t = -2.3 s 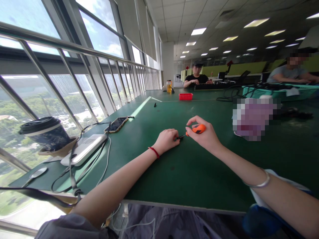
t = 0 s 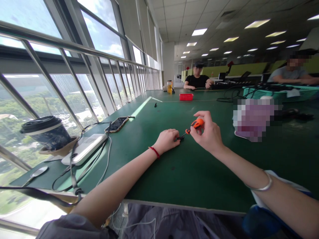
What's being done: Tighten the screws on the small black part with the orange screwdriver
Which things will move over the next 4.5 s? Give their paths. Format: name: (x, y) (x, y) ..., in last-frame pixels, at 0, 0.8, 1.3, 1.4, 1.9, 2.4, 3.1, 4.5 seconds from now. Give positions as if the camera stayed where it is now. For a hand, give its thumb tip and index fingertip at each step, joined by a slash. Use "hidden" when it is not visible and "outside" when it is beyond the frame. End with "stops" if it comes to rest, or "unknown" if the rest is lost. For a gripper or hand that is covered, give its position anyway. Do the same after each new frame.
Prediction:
right hand: (190, 127)/(194, 118) (186, 130)/(187, 125) (186, 130)/(187, 127) (188, 130)/(189, 120) (189, 130)/(191, 116) (189, 129)/(191, 115) (185, 130)/(187, 124) (185, 129)/(188, 125)

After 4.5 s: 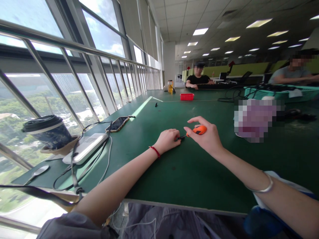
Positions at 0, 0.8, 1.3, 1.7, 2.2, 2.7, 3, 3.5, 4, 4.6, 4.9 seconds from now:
orange screwdriver: (196, 131) (195, 131) (195, 133) (193, 128) (192, 127) (191, 126) (195, 134) (195, 130) (194, 130) (191, 129) (194, 131)
right hand: (186, 129)/(189, 125) (187, 130)/(192, 116) (186, 131)/(191, 117) (188, 130)/(192, 115) (188, 130)/(192, 115) (189, 130)/(192, 114) (186, 131)/(187, 127) (187, 128)/(190, 128) (187, 130)/(190, 123) (188, 131)/(189, 119) (186, 131)/(189, 124)

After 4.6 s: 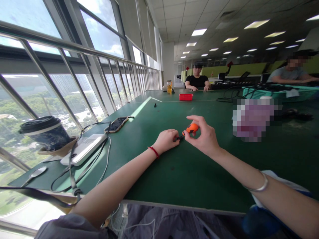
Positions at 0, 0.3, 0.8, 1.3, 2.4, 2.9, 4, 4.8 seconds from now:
orange screwdriver: (190, 129) (192, 132) (191, 129) (189, 127) (192, 132) (190, 128) (187, 133) (184, 135)
right hand: (186, 132)/(187, 119) (184, 131)/(187, 125) (186, 130)/(188, 121) (187, 130)/(188, 119) (186, 131)/(187, 123) (188, 131)/(187, 120) (187, 138)/(185, 136) (184, 140)/(181, 138)

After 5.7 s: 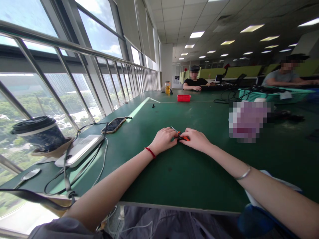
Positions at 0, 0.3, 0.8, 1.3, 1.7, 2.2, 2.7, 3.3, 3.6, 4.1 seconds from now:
orange screwdriver: (183, 136) (184, 134) (189, 133) (184, 136) (189, 127) (193, 128) (192, 130) stops
small black part: (178, 138) (179, 136) (178, 137) (178, 139) (179, 136) (153, 125) (129, 129) (129, 129) (129, 129) (132, 129)
left hand: (176, 139)/(177, 139) (176, 138)/(177, 137) (176, 142)/(178, 142) (178, 143)/(179, 142) (177, 138)/(177, 138) (154, 128)/(153, 128) (130, 129)/(129, 128) (130, 129)/(127, 129) (130, 129)/(127, 129) (133, 129)/(131, 130)
right hand: (181, 141)/(180, 140) (181, 138)/(181, 137) (188, 135)/(185, 137) (183, 141)/(182, 140) (187, 132)/(184, 131) (191, 132)/(189, 131) (191, 134)/(188, 132) stops

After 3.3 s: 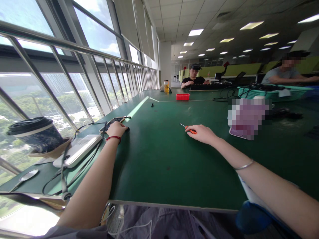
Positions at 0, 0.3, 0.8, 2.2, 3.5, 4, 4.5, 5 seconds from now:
orange screwdriver: (189, 129) (189, 129) (189, 130) (198, 123) stops
small black part: (128, 129) (128, 129) (131, 128) (182, 140) stops
left hand: (128, 128)/(125, 128) (128, 128)/(125, 128) (131, 129)/(129, 129) (180, 141)/(181, 142) stops
right hand: (189, 134)/(186, 133) (189, 134)/(186, 133) (189, 135)/(186, 133) (198, 112)/(200, 121) (194, 120)/(194, 115) (193, 119)/(195, 115) (191, 118)/(196, 118) (191, 117)/(195, 113)

